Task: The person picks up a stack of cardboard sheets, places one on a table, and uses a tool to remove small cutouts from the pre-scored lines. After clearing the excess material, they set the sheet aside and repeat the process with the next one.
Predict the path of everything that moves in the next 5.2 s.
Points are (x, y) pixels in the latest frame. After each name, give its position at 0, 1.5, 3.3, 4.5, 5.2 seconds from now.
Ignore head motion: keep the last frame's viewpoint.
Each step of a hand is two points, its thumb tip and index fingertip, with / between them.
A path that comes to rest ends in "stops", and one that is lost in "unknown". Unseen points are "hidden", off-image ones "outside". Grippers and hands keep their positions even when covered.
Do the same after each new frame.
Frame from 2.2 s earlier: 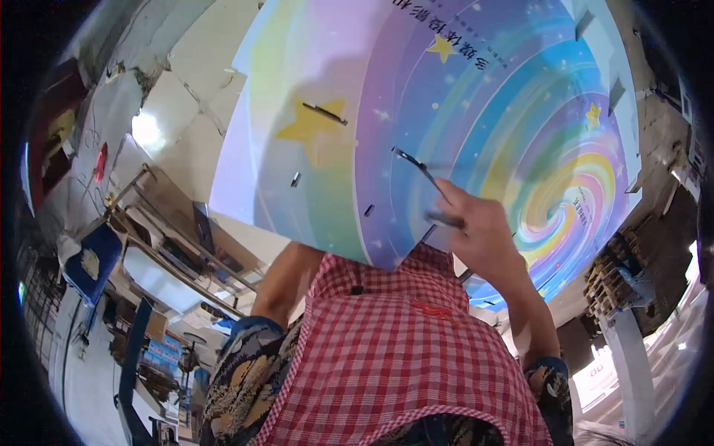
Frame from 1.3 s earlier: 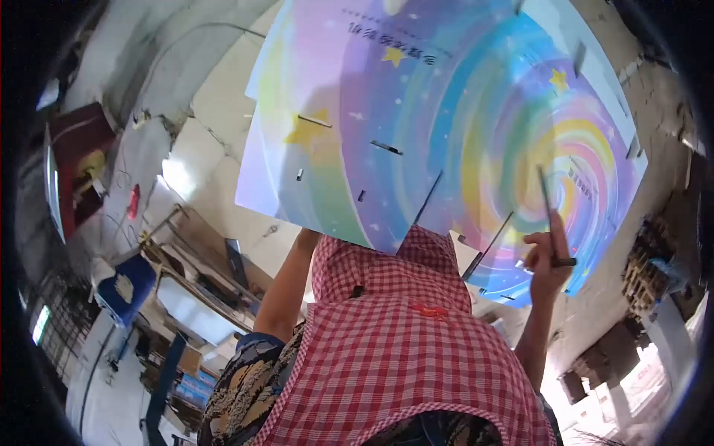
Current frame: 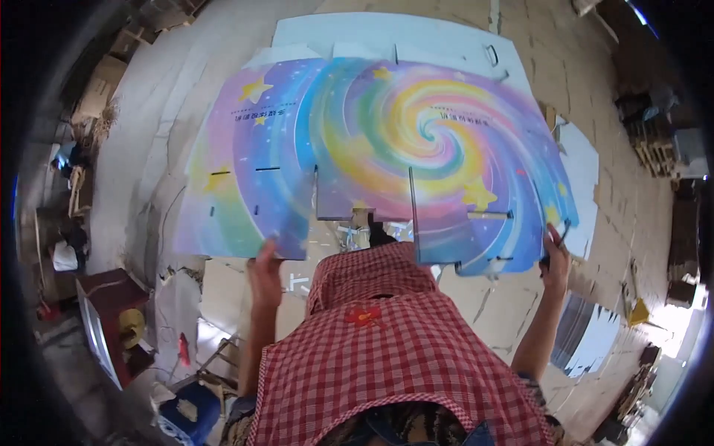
stack of swirl-printed cardboard sheets: (385, 151) outside (473, 41) (437, 13) (602, 131)
thin dark metal hand tool: (561, 236) (643, 110) hidden hidden (627, 299)
left hand: (270, 247)/(275, 234) outside (366, 87)/(376, 94) (416, 92)/(431, 99) (449, 122)/(462, 122)
right hand: (547, 237)/(547, 227) (640, 99)/(637, 92) (636, 159)/(628, 155) (632, 201)/(633, 191) (632, 293)/(627, 283)

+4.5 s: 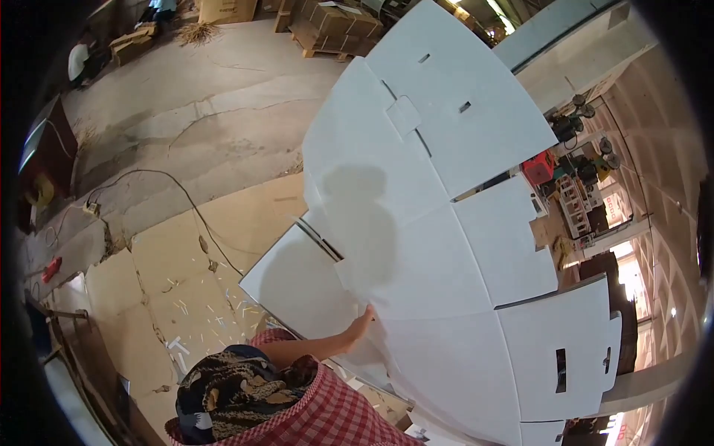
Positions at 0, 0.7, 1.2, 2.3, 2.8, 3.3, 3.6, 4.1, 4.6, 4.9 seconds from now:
stack of swirl-printed cardboard sheets: (446, 245) (508, 417) outside hidden hidden outside outside outside outside outside
left hand: (372, 305)/(379, 314) (378, 350)/(388, 353) outside outside unknown

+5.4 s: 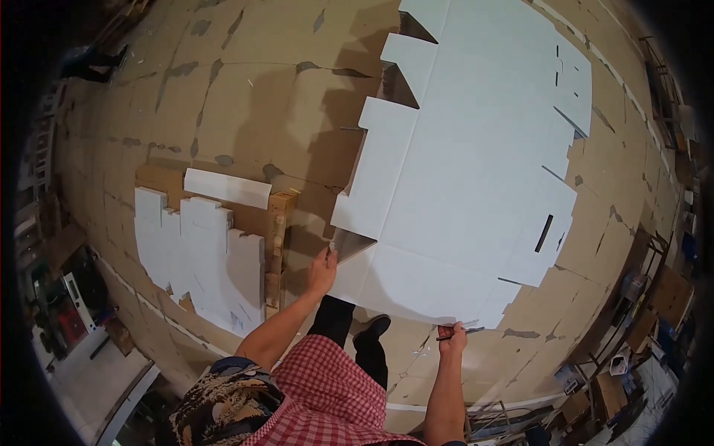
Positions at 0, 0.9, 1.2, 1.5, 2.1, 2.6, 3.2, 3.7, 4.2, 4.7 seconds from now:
stack of swirl-printed cardboard sheets: (474, 167) (463, 214) (467, 176) stops
stack of swirl-printed cardboard sheets: (195, 256) (195, 256) (195, 256) (195, 256) (195, 256) (230, 277) (222, 276) (208, 281) (179, 359) (180, 345)
thin dark metal hand tool: (462, 333) (506, 304) (510, 325) (463, 367) (307, 390) (314, 378) (314, 374) (308, 375) (227, 403) (277, 391)
left hand: (334, 252)/(327, 248) (310, 238)/(308, 240) (318, 265)/(304, 256) (323, 351)/(316, 344) (265, 371)/(264, 369) (265, 332)/(252, 329) (265, 334)/(252, 330) (245, 337)/(248, 336) (223, 425)/(225, 424) (241, 425)/(245, 422)
right hand: (461, 322)/(456, 318) (500, 306)/(506, 301) (504, 327)/(518, 318) (455, 372)/(454, 370) (306, 393)/(308, 389) (311, 384)/(316, 382) (311, 380)/(315, 378) (306, 380)/(309, 378) (242, 414)/(233, 408) (272, 395)/(268, 385)

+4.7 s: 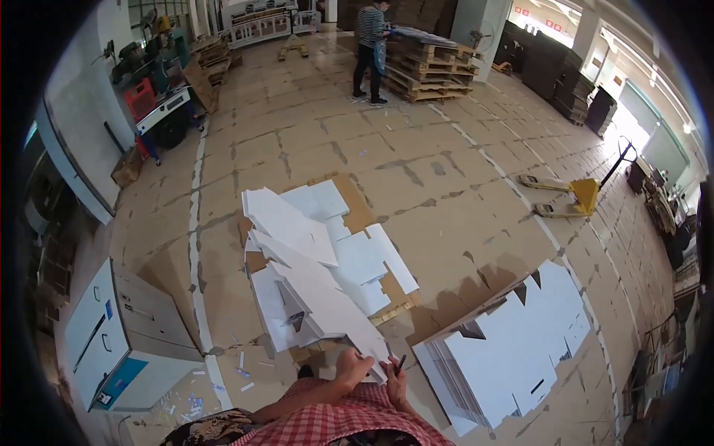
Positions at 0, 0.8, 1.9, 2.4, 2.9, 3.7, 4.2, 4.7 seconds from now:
stack of swirl-printed cardboard sheets: (310, 273) (369, 281) (353, 281) (362, 360) outside hidden hidden hidden
thin dark metal hand tool: (399, 366) hidden hidden (493, 423) (473, 415) hidden hidden hidden
left hand: (373, 358)/(361, 363) (434, 357)/(425, 352) (337, 259)/(347, 253) (315, 322)/(325, 315) outside unknown
right hand: (391, 366)/(390, 360) (419, 383)/(416, 381) (404, 392)/(407, 385) outside/(476, 436) outside/(473, 419) unknown

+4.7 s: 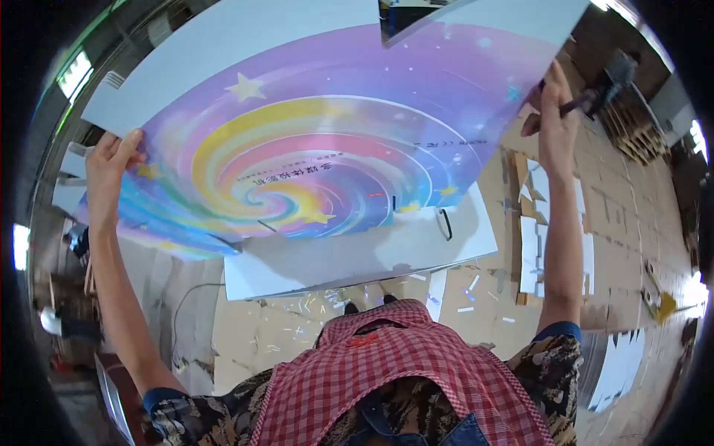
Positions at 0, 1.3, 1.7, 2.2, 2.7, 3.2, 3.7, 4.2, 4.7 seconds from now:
stack of swirl-printed cardboard sheets: (312, 145) (286, 164) (291, 161) (297, 164) (319, 218) (325, 243) (320, 240) (310, 245) (316, 247)
thin dark metal hand tool: (567, 108) (520, 145) (526, 148) (524, 142) (469, 147) (477, 296) (409, 302) stops
left hand: (139, 127)/(139, 138) (241, 246)/(252, 244) (245, 237)/(250, 223) (233, 238)/(240, 223) (249, 291)/(255, 287) (274, 301)/(275, 306) (296, 317)/(296, 309) (297, 320)/(296, 310) (296, 321)/(290, 309)
right hand: (550, 86)/(540, 67) (509, 128)/(500, 134) (518, 133)/(509, 139) (513, 124)/(504, 131) (456, 150)/(464, 159) (478, 292)/(474, 298) (400, 305)/(404, 310) (399, 302)/(397, 309) (405, 308)/(410, 315)

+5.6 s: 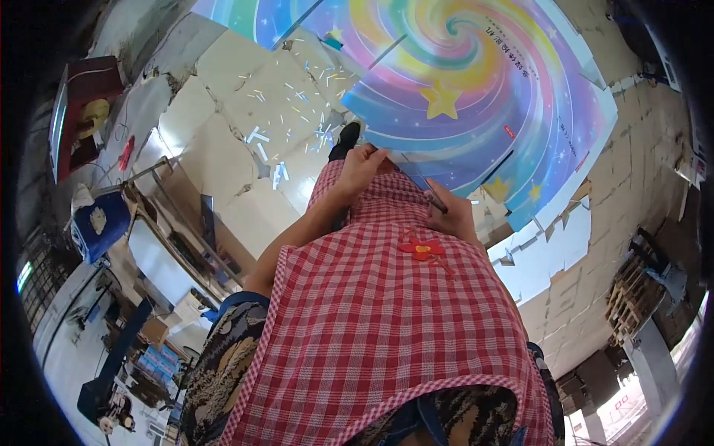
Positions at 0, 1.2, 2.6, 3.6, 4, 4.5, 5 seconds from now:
thin dark metal hand tool: (435, 202) (402, 160) (474, 158) (444, 128) (441, 128) (436, 127) (431, 131)
left hand: (384, 150)/(390, 153) (388, 154)/(387, 154) (403, 157)/(407, 153) (404, 150)/(408, 149) (402, 150)/(406, 148) (401, 151)/(403, 153) (396, 169)/(397, 167)
right hand: (427, 212)/(430, 177) (409, 181)/(411, 178) (476, 166)/(476, 156) (453, 146)/(456, 147) (454, 155)/(451, 151) (448, 150)/(446, 147) (441, 156)/(445, 158)

